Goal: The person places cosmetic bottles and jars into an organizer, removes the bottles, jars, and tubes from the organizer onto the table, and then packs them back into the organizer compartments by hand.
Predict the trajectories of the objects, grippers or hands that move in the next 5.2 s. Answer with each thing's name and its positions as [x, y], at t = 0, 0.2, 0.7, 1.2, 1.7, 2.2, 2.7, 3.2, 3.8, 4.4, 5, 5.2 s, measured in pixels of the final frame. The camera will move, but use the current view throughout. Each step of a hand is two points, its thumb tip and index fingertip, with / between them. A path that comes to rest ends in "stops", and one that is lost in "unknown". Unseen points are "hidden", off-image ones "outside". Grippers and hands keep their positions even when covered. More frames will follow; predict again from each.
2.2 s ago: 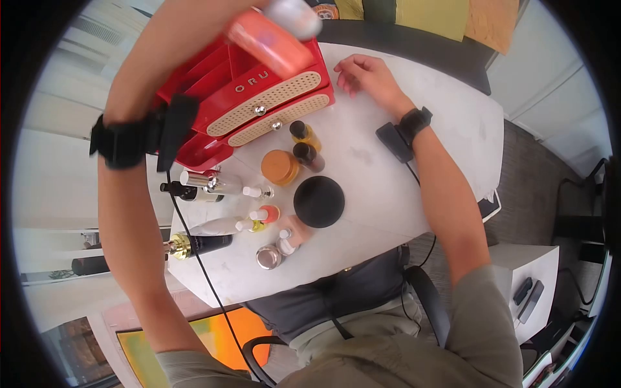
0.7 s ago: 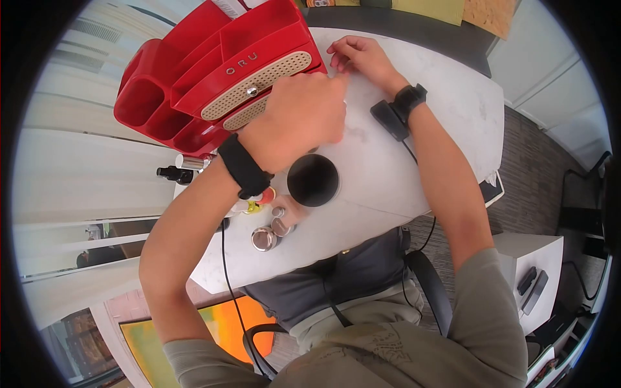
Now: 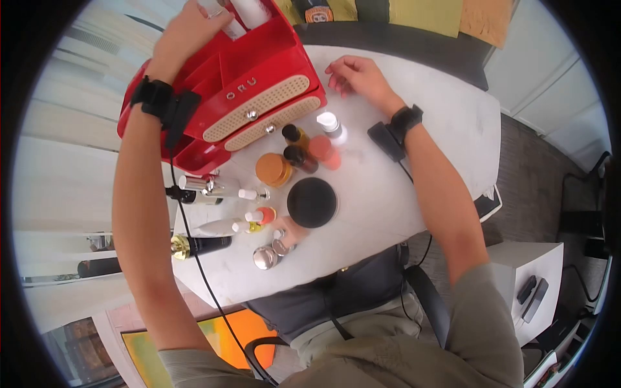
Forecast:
frosted translucent bottle: [227, 21] [231, 24] [214, 25] [284, 23] [372, 63] [354, 87] [345, 101] stops
large white tube: [250, 11] [250, 11] [250, 11] [250, 11] [250, 11] [250, 11] [250, 11] [250, 11] [250, 11] [250, 11] outside outside
left hand: [226, 18]/[199, 15] [240, 20]/[214, 14] [215, 12]/[199, 12] [285, 14]/[261, 1] [377, 75]/[366, 50] [372, 108]/[369, 80] [319, 162]/[321, 79] [223, 334]/[202, 305] [346, 327]/[342, 315] [359, 286]/[352, 287] [360, 280]/[351, 284] [359, 279]/[351, 284]
right hand: [334, 65]/[327, 73] [335, 64]/[328, 72] [335, 66]/[327, 75] [333, 66]/[327, 76] [337, 68]/[331, 62] [340, 58]/[331, 64] [339, 58]/[331, 66] [340, 61]/[333, 69] [341, 61]/[336, 67] outside/[329, 0] outside unknown

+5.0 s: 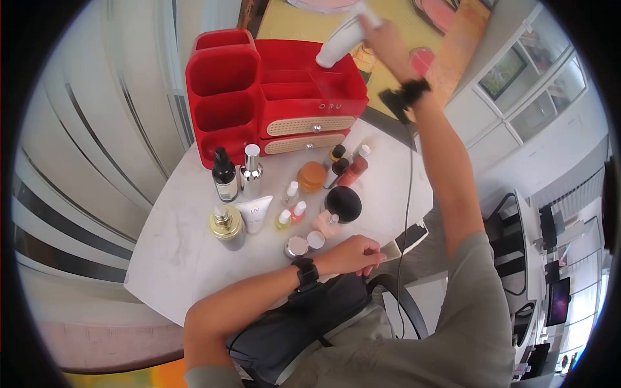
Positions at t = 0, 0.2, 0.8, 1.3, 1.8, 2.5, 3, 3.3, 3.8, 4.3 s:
large white tube: [346, 37] [430, 79] [389, 159] [384, 159] stops
left hand: [385, 257]/[372, 268] [385, 257]/[373, 267] [382, 257]/[371, 267] [382, 257]/[371, 266] [385, 279]/[373, 276] [257, 347]/[253, 348] [247, 340]/[252, 342] [232, 341]/[241, 343] [168, 282]/[182, 287] [159, 282]/[171, 284]
right hand: [358, 20]/[369, 36] [449, 63]/[446, 92] [385, 168]/[391, 183] [385, 205]/[385, 193] [391, 250]/[392, 237] [371, 286]/[373, 274] [370, 280]/[371, 272] [380, 272]/[376, 267] [405, 189]/[398, 190] [404, 189]/[399, 187]

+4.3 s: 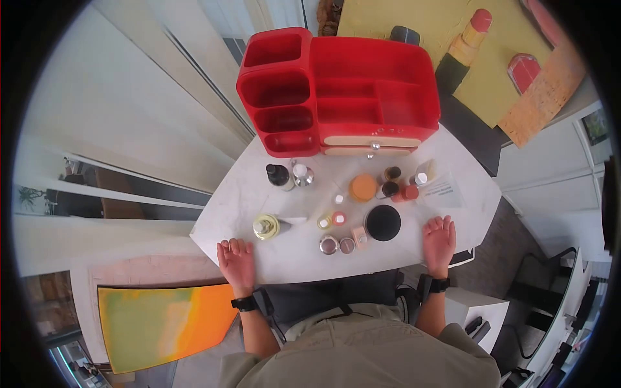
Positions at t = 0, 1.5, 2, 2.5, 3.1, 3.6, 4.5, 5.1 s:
left hand: [217, 243]/[226, 248] [229, 241]/[237, 246] [228, 240]/[237, 244] [226, 243]/[233, 254] [227, 246]/[231, 261] stops
right hand: [452, 222]/[447, 219] [447, 222]/[442, 219] [445, 219]/[440, 214] [447, 222]/[443, 234] [451, 223]/[446, 240] [451, 223]/[446, 241] [445, 219]/[444, 233] [444, 220]/[443, 234]

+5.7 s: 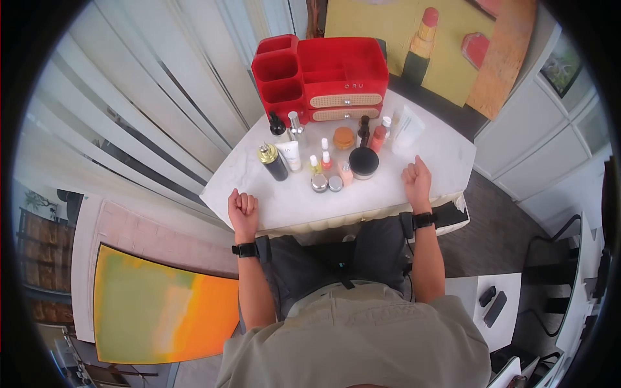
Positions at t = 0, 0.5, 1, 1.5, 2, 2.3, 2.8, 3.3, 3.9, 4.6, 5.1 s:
right hand: [418, 156]/[419, 172] [416, 157]/[416, 172] [414, 157]/[414, 174] [413, 157]/[414, 173] [412, 161]/[412, 178] [410, 165]/[412, 183] [407, 162]/[410, 180] stops

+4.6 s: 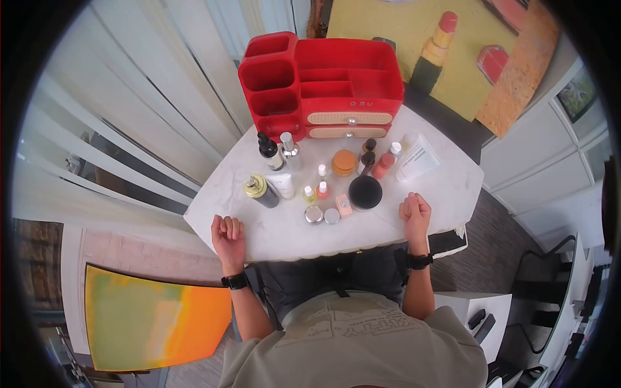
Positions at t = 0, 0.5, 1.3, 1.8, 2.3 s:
black bottle with white label: [270, 151] [270, 151] [267, 150] [252, 76] [263, 83]

